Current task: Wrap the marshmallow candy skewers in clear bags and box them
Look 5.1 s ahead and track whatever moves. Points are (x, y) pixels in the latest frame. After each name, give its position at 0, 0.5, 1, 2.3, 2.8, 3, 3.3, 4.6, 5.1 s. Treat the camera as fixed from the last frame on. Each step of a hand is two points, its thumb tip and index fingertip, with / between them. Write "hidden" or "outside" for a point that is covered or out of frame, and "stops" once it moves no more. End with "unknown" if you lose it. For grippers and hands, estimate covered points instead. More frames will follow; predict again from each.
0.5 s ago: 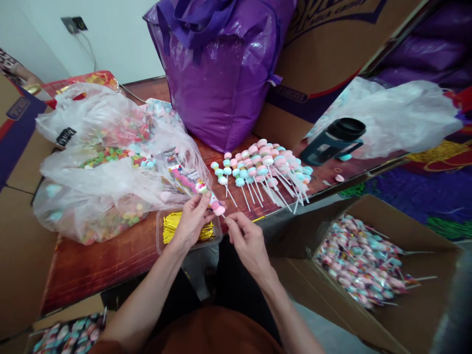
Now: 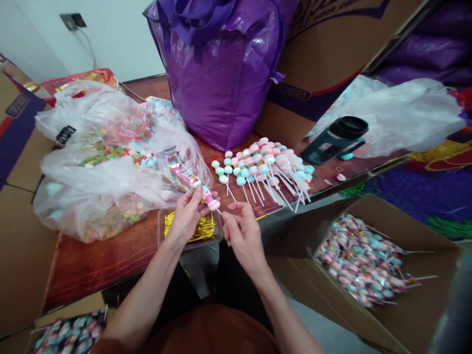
pastel marshmallow skewer: (203, 192) (198, 185) (196, 183) (166, 187) (196, 181) (209, 183) (214, 183) (228, 189) (228, 183)
clear printed candy bag: (192, 183) (195, 183) (196, 183) (166, 186) (197, 179) (210, 181) (215, 181) (229, 187) (229, 181)
gold twist tie: hidden hidden hidden hidden (204, 204) (198, 202) (200, 201) (222, 209) (222, 205)
left hand: (205, 186)/(208, 192) (211, 190)/(212, 195) (213, 195)/(215, 203) (166, 198)/(174, 196) (195, 198)/(191, 199) (204, 200)/(202, 199) (204, 203)/(202, 202) (226, 212)/(219, 209) (227, 204)/(223, 203)

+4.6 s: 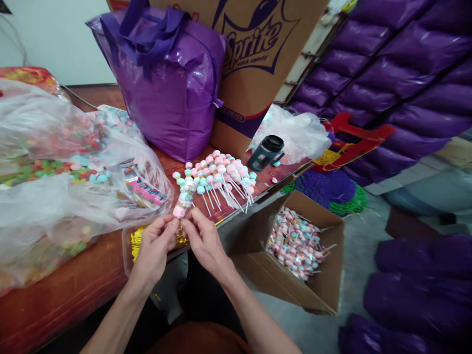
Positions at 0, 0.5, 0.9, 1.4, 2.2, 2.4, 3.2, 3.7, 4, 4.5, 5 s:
pastel marshmallow skewer: (184, 200) (182, 194) (199, 216) (273, 217) hidden hidden hidden hidden hidden hidden hidden
clear printed candy bag: (185, 198) (183, 192) (199, 214) (273, 216) hidden hidden hidden hidden hidden hidden hidden
gold twist tie: (179, 220) (178, 217) (196, 227) (261, 242) hidden hidden hidden hidden hidden hidden hidden
pastel marshmallow skewer: (180, 181) (180, 181) (180, 181) (180, 181) (180, 181) (180, 181) (180, 181) (180, 181) (180, 183) (173, 205) (167, 210)
clear printed candy bag: hidden hidden hidden hidden (136, 183) (136, 190) (148, 213) (139, 204) (133, 199) stops
left hand: (182, 223)/(178, 221) (182, 215)/(180, 215) (198, 222)/(202, 235) (191, 226)/(195, 228) (125, 178)/(129, 179) (144, 191)/(146, 194) (148, 210)/(151, 219) (131, 200)/(131, 205) (123, 194)/(126, 199) (124, 192)/(128, 199) (136, 197)/(140, 200)
right hand: (186, 220)/(181, 225) (187, 220)/(179, 225) (212, 226)/(204, 231) (261, 244)/(261, 245) (213, 234)/(213, 228) (177, 225)/(179, 215) (173, 211)/(177, 230) (186, 197)/(188, 206) (192, 194)/(190, 197) (198, 220)/(194, 222) (191, 223)/(188, 227)

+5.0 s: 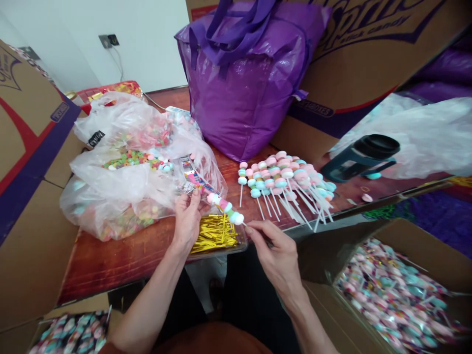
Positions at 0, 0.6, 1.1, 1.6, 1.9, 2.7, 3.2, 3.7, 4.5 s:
pastel marshmallow skewer: (226, 207) (218, 212) (213, 207) (205, 191) (200, 190) (184, 204) (192, 197) (223, 200) (232, 203)
clear printed candy bag: (197, 190) (199, 192) (202, 192) (206, 192) (202, 192) (183, 201) (193, 194) (224, 198) (233, 200)
left hand: (200, 189)/(200, 192) (206, 192)/(207, 191) (208, 194)/(211, 194) (218, 201)/(220, 205) (213, 199)/(217, 202) (191, 222)/(191, 226) (196, 214)/(195, 216) (215, 218)/(211, 221) (223, 219)/(222, 223)
right hand: (249, 226)/(245, 230) (235, 232)/(233, 243) (228, 225)/(227, 233) (224, 217)/(220, 227) (224, 228)/(228, 247) (207, 233)/(204, 245) (231, 221)/(225, 221) (216, 220)/(218, 228) (228, 224)/(232, 231)

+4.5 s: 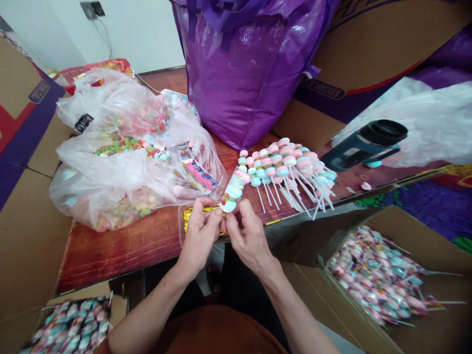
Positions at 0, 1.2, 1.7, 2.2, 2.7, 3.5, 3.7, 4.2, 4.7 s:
pastel marshmallow skewer: (235, 191) (232, 202) hidden hidden hidden hidden hidden hidden hidden
clear printed candy bag: (235, 189) (232, 200) hidden hidden hidden hidden hidden hidden hidden
gold twist tie: (214, 208) (230, 209) hidden hidden hidden hidden hidden hidden hidden
pastel marshmallow skewer: (243, 161) (243, 161) (243, 161) (243, 161) (243, 161) (243, 161) (243, 161) (240, 175) (231, 196)
clear printed candy bag: hidden hidden (201, 169) (191, 168) (216, 165) (205, 190) (191, 183) (183, 175) (194, 178)
left hand: (225, 208)/(223, 213) (228, 200)/(233, 221) (195, 157)/(191, 156) (183, 153)/(178, 153) (222, 174)/(213, 173) (198, 183)/(194, 186) (185, 178)/(183, 183) (173, 173)/(174, 176) (184, 170)/(183, 177)
right hand: (229, 213)/(234, 220) (241, 209)/(235, 211) unknown

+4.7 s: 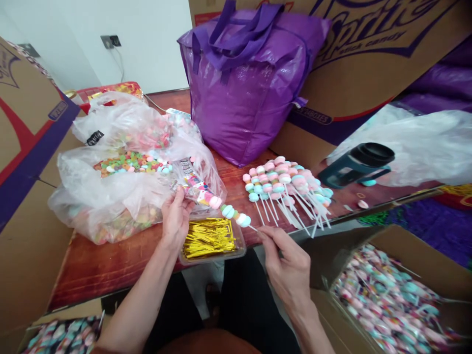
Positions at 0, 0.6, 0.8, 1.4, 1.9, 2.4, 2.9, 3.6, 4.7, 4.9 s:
pastel marshmallow skewer: (229, 211) (227, 214) (226, 217) (232, 214) (230, 219) (227, 216) (221, 216) (213, 211) (205, 199) (205, 205)
clear printed candy bag: (195, 193) (198, 193) (196, 193) (193, 193) (199, 196) (202, 196) (202, 197) (204, 198) (199, 191) (198, 195)
left hand: (185, 185)/(184, 191) (187, 186)/(186, 195) (185, 186)/(185, 196) (187, 186)/(186, 196) (187, 186)/(185, 198) (197, 190)/(195, 193) (196, 189)/(196, 193) (210, 198)/(207, 198) (210, 199)/(212, 201) (202, 195)/(204, 199)
right hand: (261, 234)/(255, 233) (258, 237)/(253, 237) (257, 238)/(253, 238) (262, 240)/(258, 238) (263, 247)/(255, 242) (255, 239)/(251, 240) (248, 241)/(244, 248) (232, 236)/(231, 250) (225, 226)/(218, 228) (228, 228)/(222, 232)

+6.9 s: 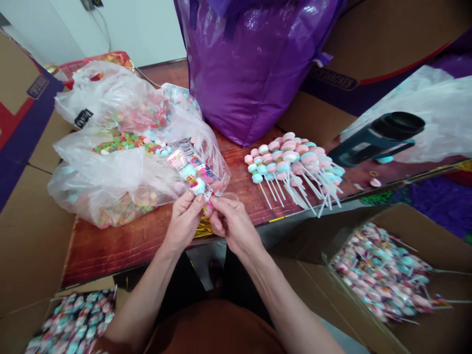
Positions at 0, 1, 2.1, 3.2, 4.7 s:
pastel marshmallow skewer: (191, 177) (216, 179) (247, 184) (244, 182) hidden
clear printed candy bag: (189, 174) (217, 177) (248, 182) (245, 180) hidden
gold twist tie: hidden (201, 203) (230, 210) (237, 205) hidden
left hand: (209, 195)/(208, 197) (207, 196)/(203, 196) (240, 204)/(231, 210) (240, 196)/(239, 202) (196, 153)/(196, 157)
right hand: (209, 196)/(208, 216) (211, 206)/(212, 212) (236, 209)/(239, 214) (244, 207)/(238, 210) (278, 221)/(277, 214)

